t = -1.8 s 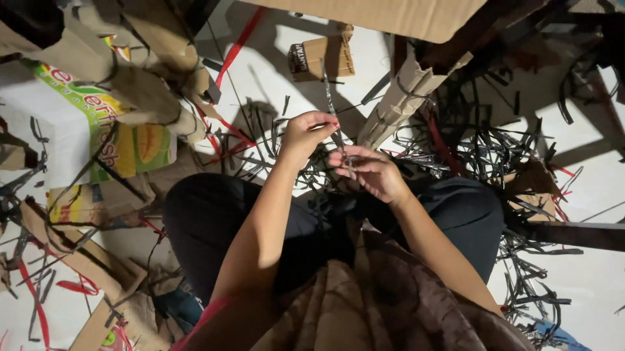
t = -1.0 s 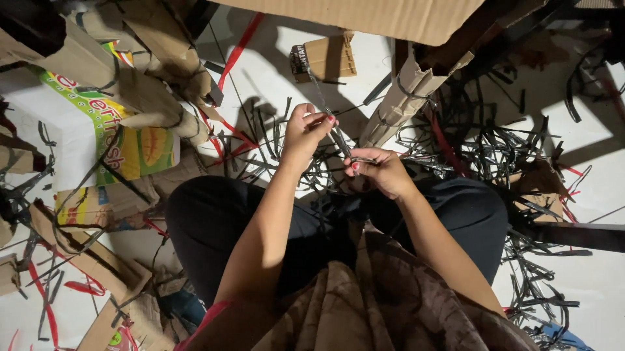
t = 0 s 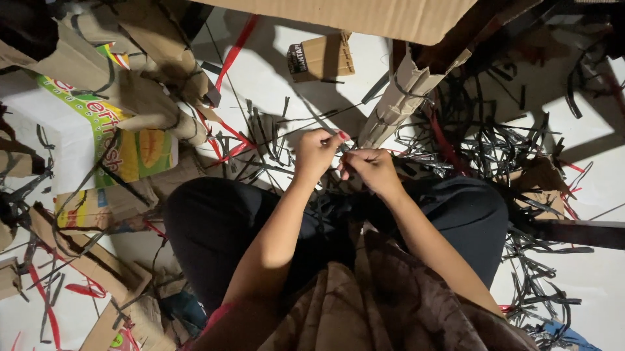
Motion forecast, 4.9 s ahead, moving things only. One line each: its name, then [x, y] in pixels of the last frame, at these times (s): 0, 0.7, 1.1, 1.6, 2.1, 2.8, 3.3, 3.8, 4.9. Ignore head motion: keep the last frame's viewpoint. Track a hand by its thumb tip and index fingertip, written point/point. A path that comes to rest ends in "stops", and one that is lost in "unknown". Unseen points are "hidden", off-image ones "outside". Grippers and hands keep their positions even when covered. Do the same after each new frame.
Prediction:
black plastic raffia strip: [345, 147] [336, 138] [327, 131] [338, 136] [302, 120] [288, 118] [300, 125] [300, 120] [276, 124]
orange-handled scissors: hidden hidden hidden hidden [354, 164] [354, 176] [340, 180] [345, 181] [353, 185]
left hand: [345, 139]/[340, 136] [349, 139]/[347, 135] [346, 134]/[345, 132] [348, 146]/[350, 146] [314, 128]/[318, 132] [303, 127]/[298, 112] [324, 142]/[310, 114] [323, 146]/[308, 117] [315, 132]/[294, 124]
right hand: [343, 158]/[338, 156] [349, 146]/[345, 155] [344, 155]/[339, 157] [348, 160]/[342, 158] [364, 173]/[373, 157] [364, 179]/[346, 188] [347, 185]/[339, 197] [352, 180]/[350, 205] [363, 183]/[353, 206]

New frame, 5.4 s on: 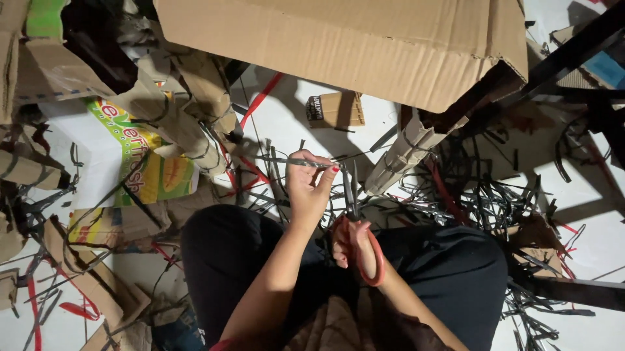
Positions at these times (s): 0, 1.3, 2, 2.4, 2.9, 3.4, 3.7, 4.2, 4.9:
black plastic raffia strip: [304, 163] [302, 168] [322, 174] [327, 176] [340, 181] [354, 203] [368, 214] [374, 209] [375, 215]
orange-handled scissors: [354, 218] [349, 203] [370, 182] stops
left hand: [335, 166]/[314, 160] [331, 165]/[308, 164] [353, 178]/[337, 169] [352, 181]/[339, 175] [344, 174]/[328, 162] [359, 183]/[355, 174] [377, 198]/[377, 192] [377, 201]/[378, 197] [371, 205]/[372, 187]
right hand: [371, 213]/[343, 230] [337, 209]/[338, 220] [354, 189]/[356, 175] [356, 193]/[354, 190] [364, 219]/[357, 213] [356, 244]/[351, 231] [372, 194]/[374, 184] [376, 194]/[377, 192] [376, 198]/[377, 194]

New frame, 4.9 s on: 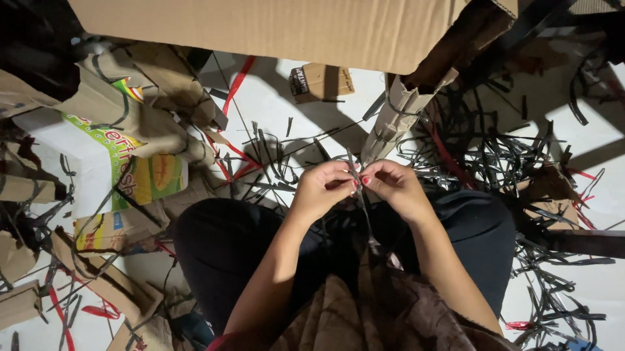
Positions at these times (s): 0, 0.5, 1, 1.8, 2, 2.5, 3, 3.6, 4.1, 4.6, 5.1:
black plastic raffia strip: [361, 198] [358, 202] [356, 206] [350, 210] [349, 209] [353, 212] [350, 210] [357, 208] [356, 209] [364, 203] [363, 202]
left hand: [355, 187]/[355, 169] [358, 189]/[356, 167] [354, 187]/[358, 168] [363, 185]/[359, 174] [361, 185]/[362, 178] [356, 194]/[359, 181] [355, 187]/[355, 177] [361, 184]/[364, 177] [362, 185]/[362, 179] [361, 186]/[360, 181] [361, 184]/[357, 182]
right hand: [361, 180]/[362, 175] [360, 180]/[361, 171] [357, 173]/[361, 175] [365, 181]/[364, 176] [364, 178]/[363, 178] [367, 169]/[365, 176] [355, 188]/[361, 180] [370, 172]/[365, 171] [369, 171]/[367, 172] [366, 175]/[361, 173] [362, 180]/[362, 174]

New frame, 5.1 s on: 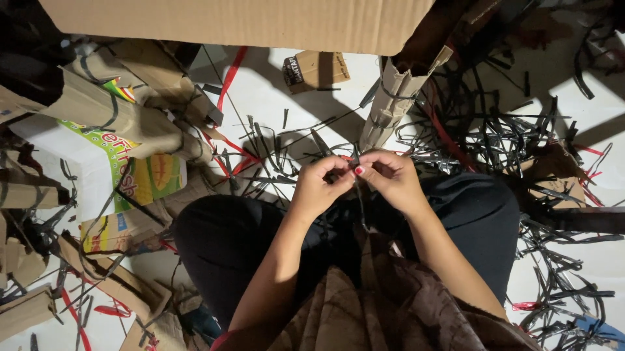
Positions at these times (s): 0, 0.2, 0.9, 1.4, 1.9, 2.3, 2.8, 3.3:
black plastic raffia strip: [359, 193] [359, 193] [358, 198] [350, 185] [360, 164] [349, 195] [350, 197] [353, 159]
left hand: [357, 175]/[353, 172] [354, 178]/[349, 174] [352, 166]/[348, 162] [333, 155]/[334, 151] [298, 140]/[304, 138] [349, 168]/[349, 165] [351, 163]/[351, 165] [306, 141]/[310, 141]
right hand: [358, 171]/[358, 164] [358, 169]/[358, 163] [353, 171]/[351, 172] [348, 177]/[341, 169] [369, 175]/[367, 167] [350, 171]/[352, 158] [354, 167]/[352, 161] [394, 141]/[389, 137]

